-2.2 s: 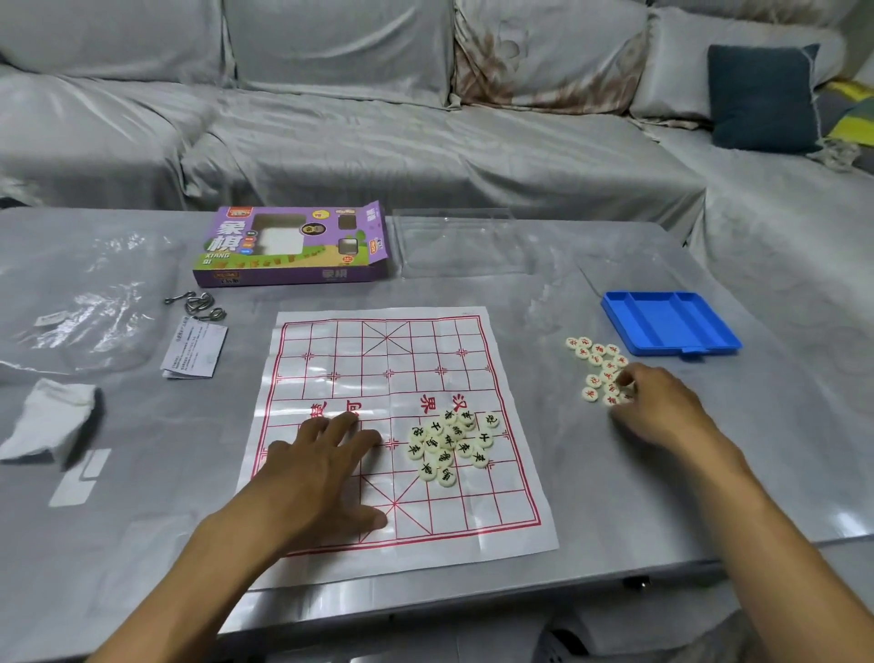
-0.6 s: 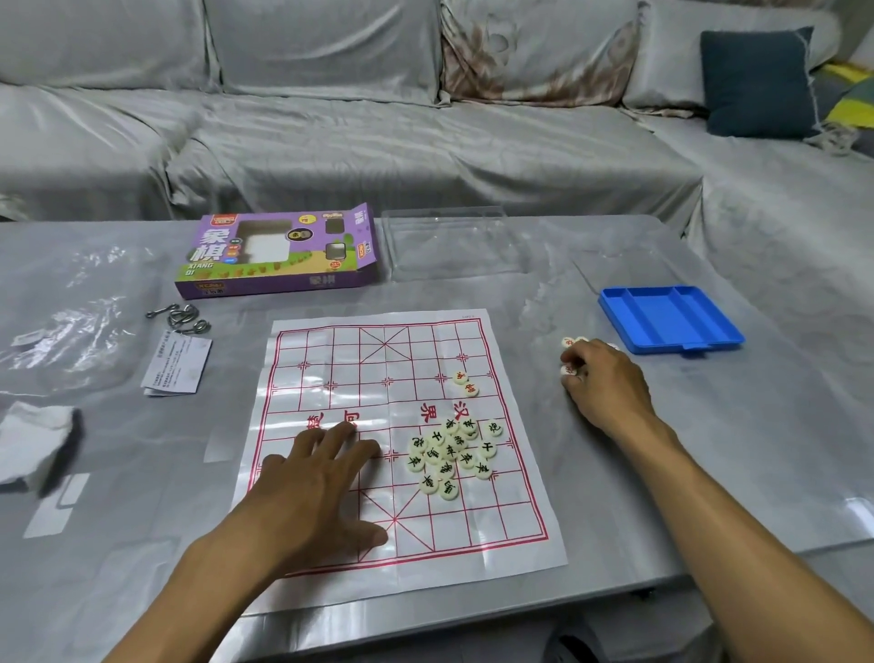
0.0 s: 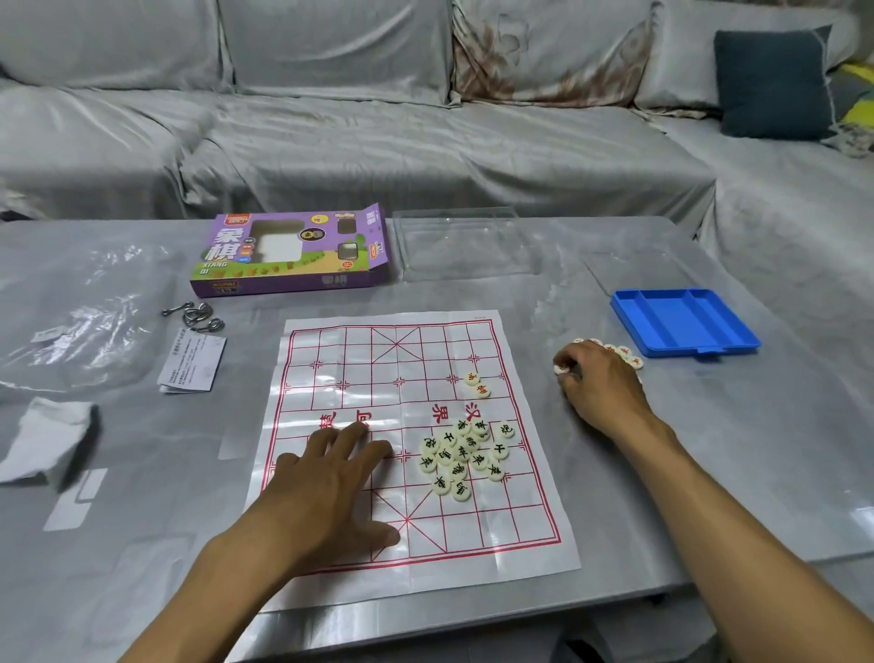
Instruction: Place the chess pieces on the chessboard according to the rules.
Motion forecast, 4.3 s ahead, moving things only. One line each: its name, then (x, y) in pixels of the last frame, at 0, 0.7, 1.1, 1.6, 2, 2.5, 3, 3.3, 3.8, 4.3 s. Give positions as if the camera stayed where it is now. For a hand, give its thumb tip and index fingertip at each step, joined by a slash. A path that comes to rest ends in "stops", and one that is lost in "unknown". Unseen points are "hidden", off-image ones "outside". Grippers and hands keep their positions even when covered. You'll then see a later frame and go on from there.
red-lettered round chess piece: hidden hidden hidden hidden hidden hidden (465, 363) (442, 384) stops
right hand: (563, 367)/(558, 360) (490, 371)/(479, 364) (483, 367)/(473, 355) (587, 370)/(584, 354) (584, 372)/(578, 365) (577, 366)/(582, 360) (455, 369)/(448, 370) (522, 333)/(519, 321) (550, 365)/(556, 357) (563, 372)/(566, 352)

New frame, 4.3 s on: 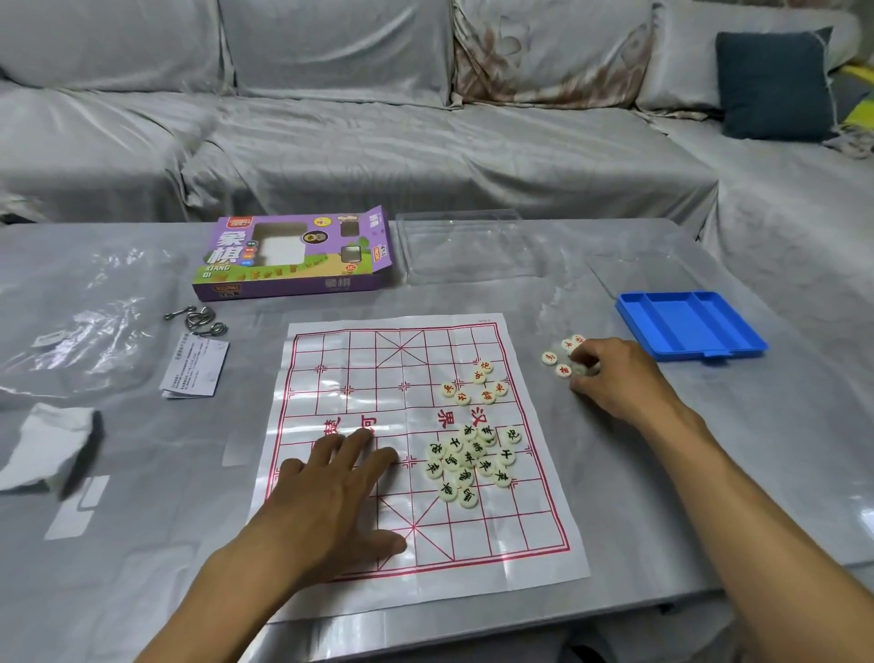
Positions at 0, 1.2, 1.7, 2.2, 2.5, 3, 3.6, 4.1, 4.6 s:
red-lettered round chess piece: hidden (567, 371) (479, 402) stops
right hand: (569, 376)/(572, 356) (555, 376)/(550, 371) (489, 365)/(491, 360) (564, 359)/(558, 354) (562, 351)/(565, 347) (516, 350)/(518, 345) (569, 351)/(567, 338) (549, 353)/(548, 350) (482, 365)/(486, 361)

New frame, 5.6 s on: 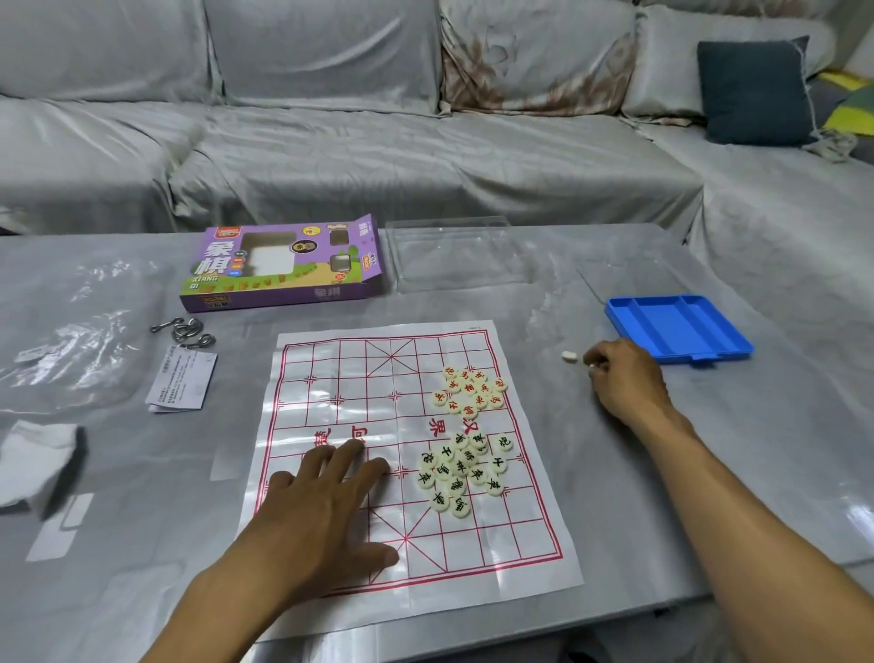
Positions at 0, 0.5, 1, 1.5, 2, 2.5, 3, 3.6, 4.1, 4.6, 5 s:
black cannon chess piece: (504, 443) (504, 443) (504, 443) (504, 443) (504, 443) (504, 443) (504, 443) (504, 443) (504, 443) (504, 443) (523, 437)
red-lettered round chess piece: hidden hidden hidden hidden (628, 366) (628, 366) (628, 366) (550, 371) (483, 375) hidden hidden
left hand: (398, 559)/(395, 461) (403, 550)/(395, 458) (398, 559)/(393, 463) (397, 560)/(394, 460) (398, 557)/(393, 460) (397, 559)/(394, 460) (408, 548)/(397, 452) (402, 556)/(394, 458) (404, 551)/(394, 456) (425, 535)/(410, 450) (411, 529)/(406, 440)
right hand: (595, 365)/(587, 358) (577, 359)/(584, 353) (573, 356)/(568, 359) (562, 372)/(567, 366) (487, 364)/(493, 364) (578, 365)/(572, 362) (530, 329)/(530, 348) (608, 368)/(603, 361) (477, 372)/(482, 375) (523, 426)/(513, 409) (514, 430)/(501, 420)

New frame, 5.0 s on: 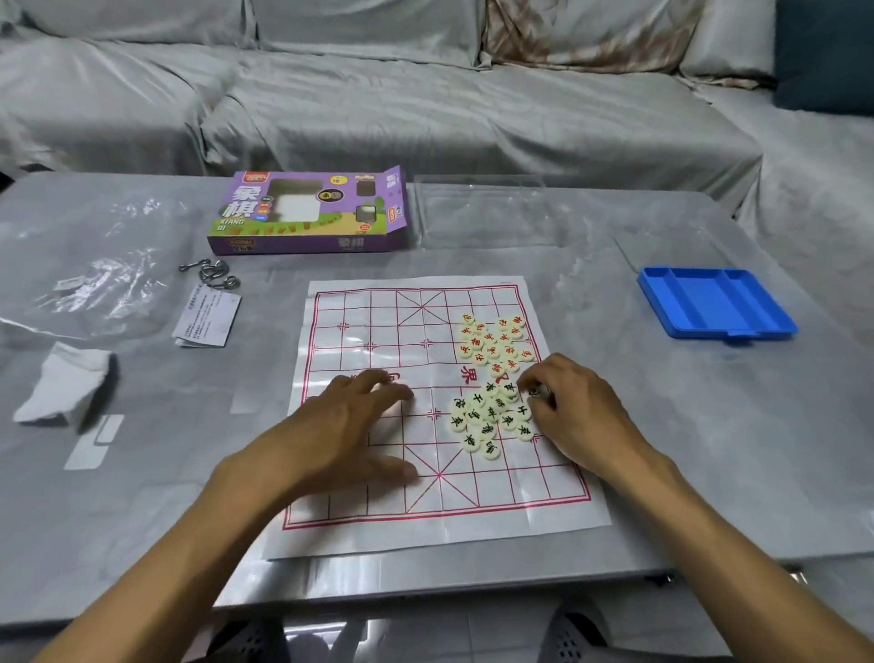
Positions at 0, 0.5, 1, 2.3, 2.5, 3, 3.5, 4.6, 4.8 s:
black cannon chess piece: (538, 392) (516, 401) (533, 412) hidden hidden hidden hidden (531, 435) (531, 435)
black advisor chess piece: (522, 411) hidden hidden hidden hidden (473, 431) (468, 435) (476, 503) (476, 505)
right hand: (530, 389)/(517, 380) (506, 402)/(498, 388) (523, 413)/(520, 392) (472, 428)/(485, 425) (463, 430)/(484, 426) (464, 421)/(471, 412) (456, 433)/(452, 420) (463, 502)/(450, 478) (452, 503)/(454, 476)

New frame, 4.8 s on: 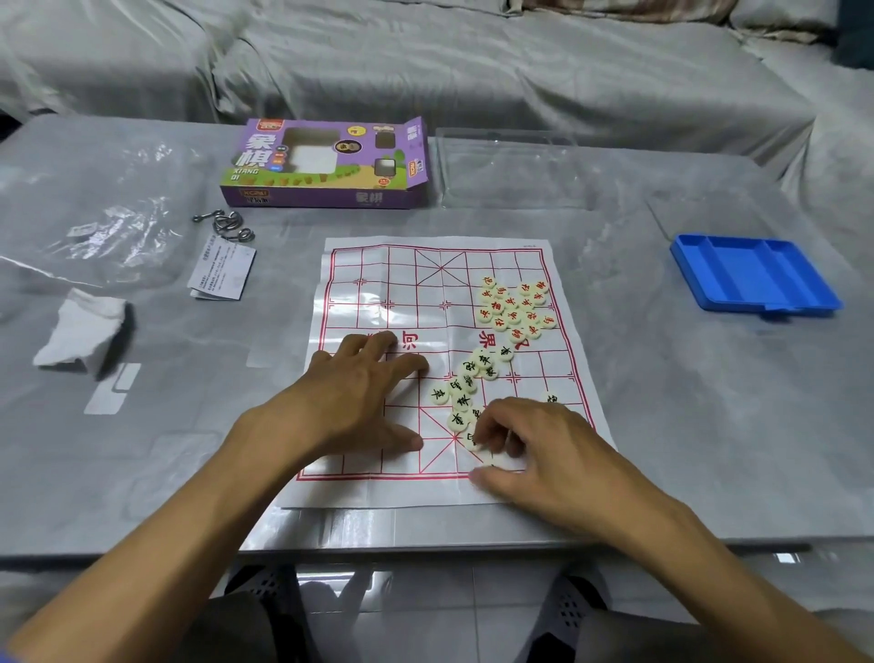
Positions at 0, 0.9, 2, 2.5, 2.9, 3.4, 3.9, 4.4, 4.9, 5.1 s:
black soldier chess piece: (505, 351) (506, 351) (552, 370) (573, 378) stops
black chariot chess piece: hidden hidden (505, 354) (505, 354) (505, 354) (512, 364) (593, 421) (600, 463) (602, 470) (602, 470)
right hand: (469, 465)/(472, 439) (520, 358)/(494, 329) (540, 375)/(532, 338) (565, 383)/(557, 351) (533, 358)/(518, 321) (503, 365)/(501, 343) (578, 429)/(584, 411) (606, 477)/(591, 454) (551, 404)/(551, 379) (492, 378)/(492, 357)

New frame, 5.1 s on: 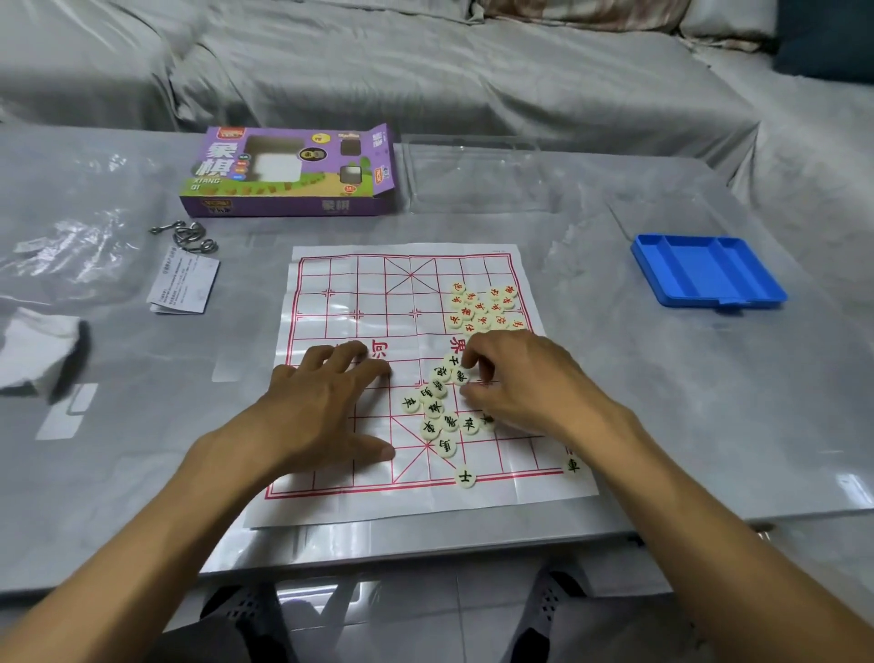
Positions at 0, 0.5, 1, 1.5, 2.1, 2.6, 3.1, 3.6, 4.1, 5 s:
black elephant chess piece: (462, 376) (489, 405) (519, 438) (503, 469) (503, 472) (503, 472) (503, 472) (503, 472) (503, 472) hidden
black soldier chess piece: (488, 420) (488, 420) (488, 420) (488, 420) (486, 417) (500, 381) (485, 379) hidden hidden (483, 380)
black advisor chess piece: (453, 362) (453, 362) (453, 362) (453, 362) (453, 362) (453, 362) (453, 362) (452, 357) (460, 348) (392, 480)
left hand: (398, 448)/(396, 361) (396, 446)/(394, 361) (397, 448)/(393, 362) (395, 449)/(394, 363) (397, 447)/(393, 361) (397, 447)/(395, 362) (396, 447)/(394, 360) (398, 445)/(394, 359) (394, 446)/(392, 361) (387, 428)/(390, 362)
right hand: (463, 381)/(462, 361) (459, 379)/(455, 374) (510, 444)/(500, 427) (493, 475)/(485, 456) (478, 422)/(466, 402) (498, 385)/(483, 362) (483, 385)/(469, 358) (450, 357)/(444, 344) (459, 351)/(458, 337) (389, 489)/(389, 466)

